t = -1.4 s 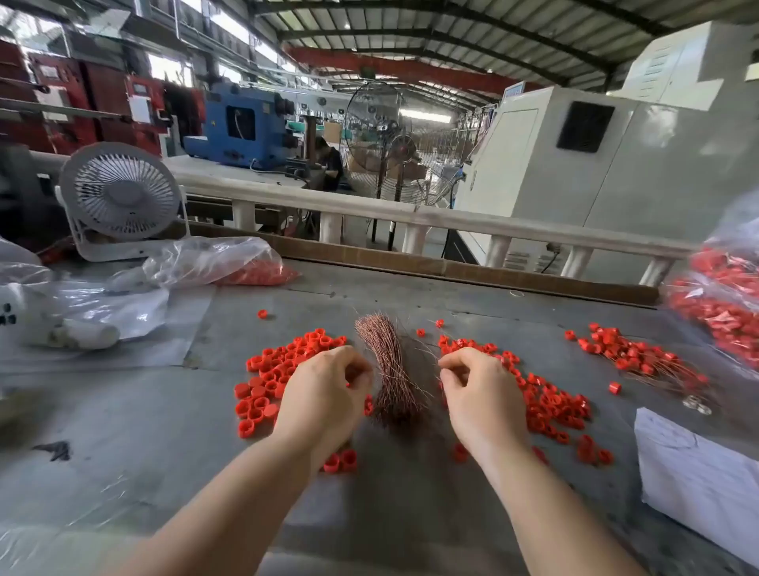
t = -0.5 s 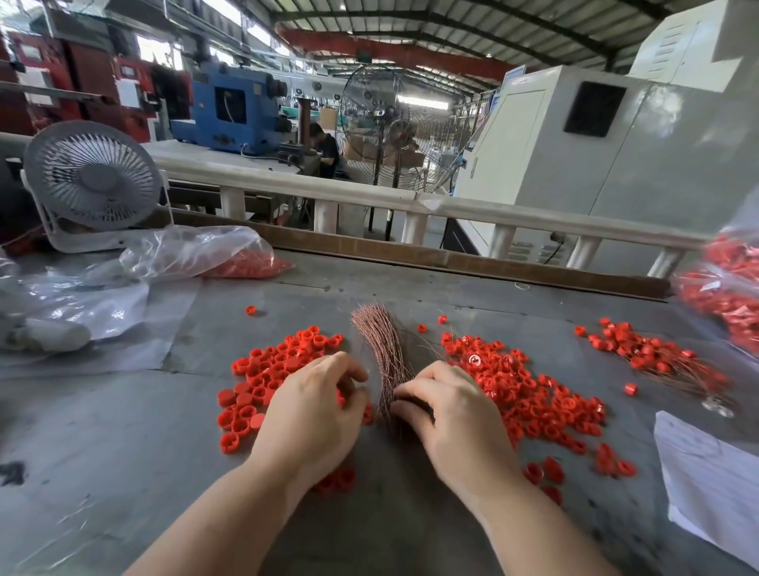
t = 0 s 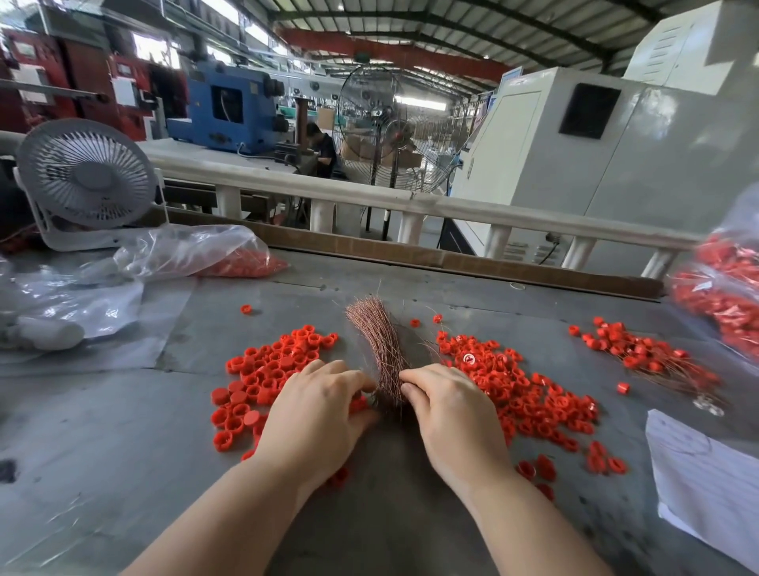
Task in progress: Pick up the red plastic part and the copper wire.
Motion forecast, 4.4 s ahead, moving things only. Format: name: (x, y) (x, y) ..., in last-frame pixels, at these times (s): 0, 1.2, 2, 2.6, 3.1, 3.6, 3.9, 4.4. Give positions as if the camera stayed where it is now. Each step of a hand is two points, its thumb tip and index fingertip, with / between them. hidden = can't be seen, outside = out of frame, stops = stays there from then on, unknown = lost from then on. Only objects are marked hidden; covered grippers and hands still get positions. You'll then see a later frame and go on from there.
thin copper wire: hidden hidden (426, 345) (433, 336) (425, 356) (408, 362) (403, 356) (400, 357)
left hand: (384, 396)/(384, 364) (394, 402)/(383, 343) (392, 377)/(368, 340) (372, 367)/(355, 350) (373, 371)/(360, 346) (383, 393)/(399, 364) (338, 378)/(386, 360) (383, 358)/(376, 352)
right hand: (404, 381)/(396, 371) (413, 369)/(404, 358) (449, 363)/(425, 348) (454, 346)/(443, 337) (441, 363)/(434, 360) (442, 379)/(429, 377) (442, 369)/(426, 357) (442, 378)/(427, 363)

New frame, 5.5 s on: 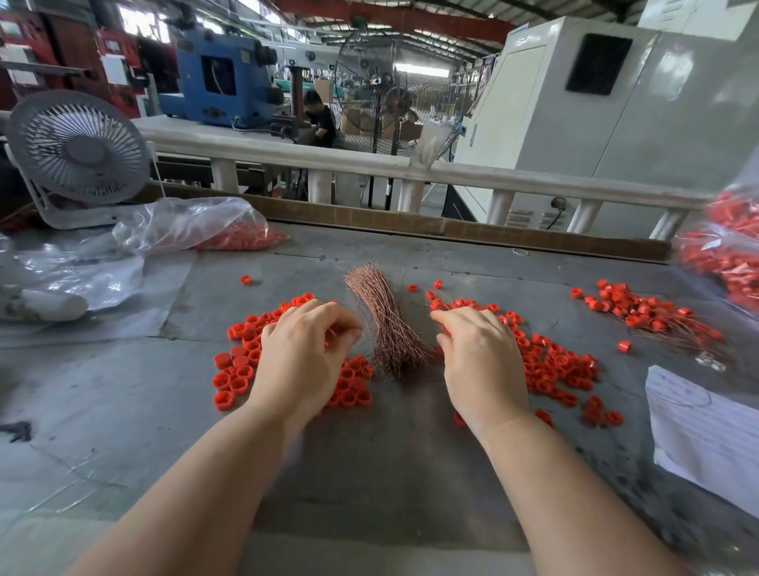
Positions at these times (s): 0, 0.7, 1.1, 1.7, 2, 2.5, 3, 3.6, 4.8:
thin copper wire: (401, 318) (388, 299) (390, 304) (388, 331) (416, 311) (429, 295) (433, 295) (410, 314) (398, 322)
left hand: (357, 327)/(361, 327) (326, 295)/(331, 295) (334, 301)/(339, 302) (379, 339)/(382, 333) (378, 362)/(372, 361) (385, 391)/(374, 377) (381, 356)/(379, 353) (384, 333)/(376, 301) (378, 334)/(378, 302)
right hand: (445, 337)/(433, 314) (447, 327)/(446, 298) (447, 316)/(440, 314) (419, 337)/(408, 335) (439, 331)/(429, 316) (454, 303)/(443, 296) (455, 302)/(443, 294) (431, 314)/(414, 313) (420, 324)/(404, 324)

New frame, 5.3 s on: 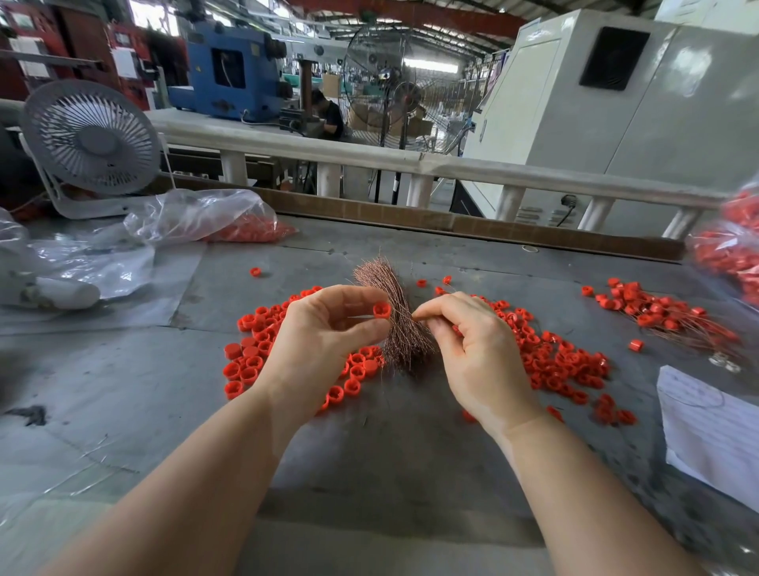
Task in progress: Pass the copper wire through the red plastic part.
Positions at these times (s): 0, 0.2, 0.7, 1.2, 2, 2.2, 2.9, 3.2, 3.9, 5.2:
red plastic cap: (382, 310) (384, 313) (388, 312) (388, 313) (392, 315) (390, 314) (393, 315) stops
right hand: (428, 316)/(413, 318) (429, 315)/(414, 317) (429, 318)/(412, 318) (420, 320)/(407, 316) (412, 324)/(403, 322) (416, 321)/(405, 320) stops

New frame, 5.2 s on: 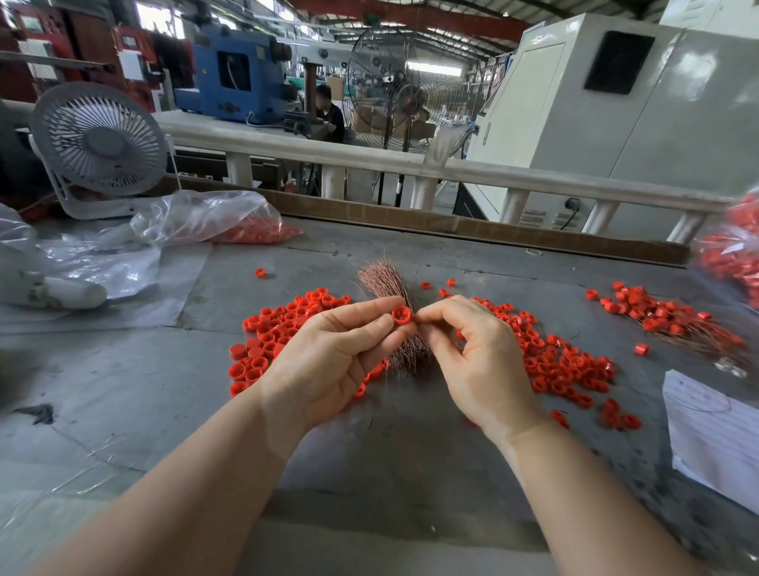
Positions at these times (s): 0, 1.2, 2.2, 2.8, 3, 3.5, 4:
red plastic cap: (402, 315) (399, 309) (400, 316) (400, 318) (400, 315) (397, 308) (390, 301)
left hand: (391, 327)/(410, 306) (388, 322)/(408, 298) (389, 324)/(407, 304) (389, 332)/(409, 305) (391, 329)/(410, 304) (389, 320)/(406, 298) (383, 313)/(402, 293)
right hand: (421, 321)/(411, 320) (428, 317)/(421, 311) (433, 322)/(419, 319) (436, 323)/(418, 316) (434, 321)/(418, 316) (429, 316)/(413, 305) (427, 317)/(411, 307)

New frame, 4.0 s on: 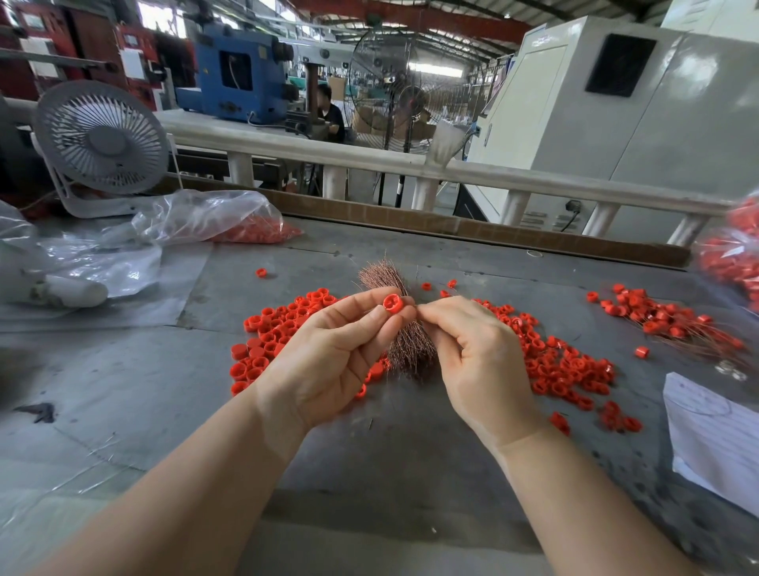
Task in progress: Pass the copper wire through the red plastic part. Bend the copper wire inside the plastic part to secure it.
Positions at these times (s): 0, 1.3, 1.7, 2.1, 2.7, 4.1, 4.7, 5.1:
red plastic cap: (393, 303) (385, 307) (383, 307) (386, 308) (388, 310) (404, 315) stops
left hand: (386, 315)/(404, 295) (380, 313)/(387, 297) (376, 310)/(385, 297) (380, 311)/(389, 296) (381, 312)/(390, 297) (398, 318)/(408, 303) (400, 322)/(413, 307) (398, 325)/(409, 308)
right hand: (429, 318)/(412, 308) (508, 323)/(496, 315) (493, 344)/(481, 341) (506, 347)/(489, 342) (490, 363)/(489, 362) (414, 320)/(414, 311) (416, 321)/(411, 320) (412, 324)/(406, 318)

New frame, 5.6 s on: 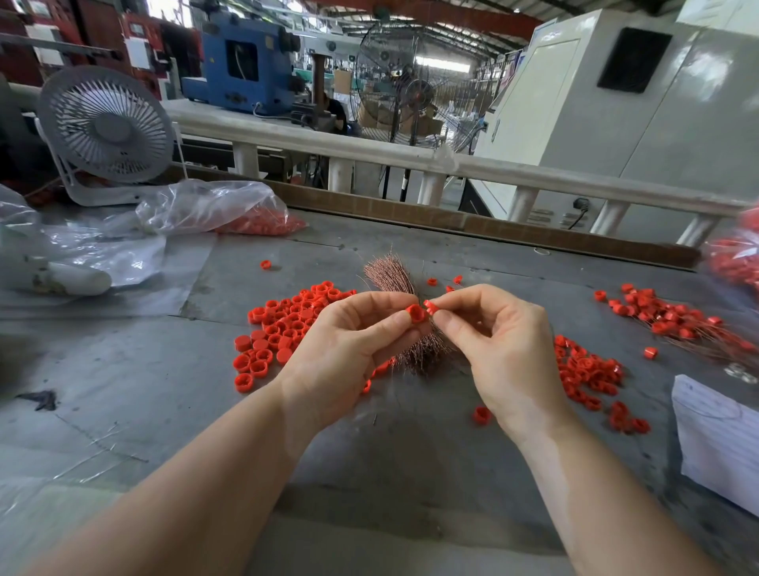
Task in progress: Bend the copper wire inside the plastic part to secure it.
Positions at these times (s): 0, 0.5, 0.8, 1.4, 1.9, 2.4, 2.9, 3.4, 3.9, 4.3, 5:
red plastic cap: (415, 312) (414, 310) (414, 310) (410, 305) (405, 300) (404, 299) (405, 296) (410, 298) (411, 300) (411, 305) (414, 307)
left hand: (410, 316)/(420, 300) (407, 314)/(415, 298) (407, 314)/(414, 299) (402, 310)/(414, 293) (399, 306)/(414, 291) (399, 306)/(415, 291) (399, 299)/(416, 287) (404, 302)/(419, 290) (404, 305)/(415, 295) (405, 311)/(416, 297) (411, 313)/(415, 299)
right hand: (429, 310)/(429, 310) (425, 309)/(426, 301) (425, 311)/(426, 301) (432, 308)/(435, 307) (422, 316)/(426, 315) (410, 322)/(418, 317) (411, 325)/(412, 321) (411, 331)/(411, 325) (424, 317)/(424, 316) (428, 308)/(432, 311) (424, 311)/(426, 309)

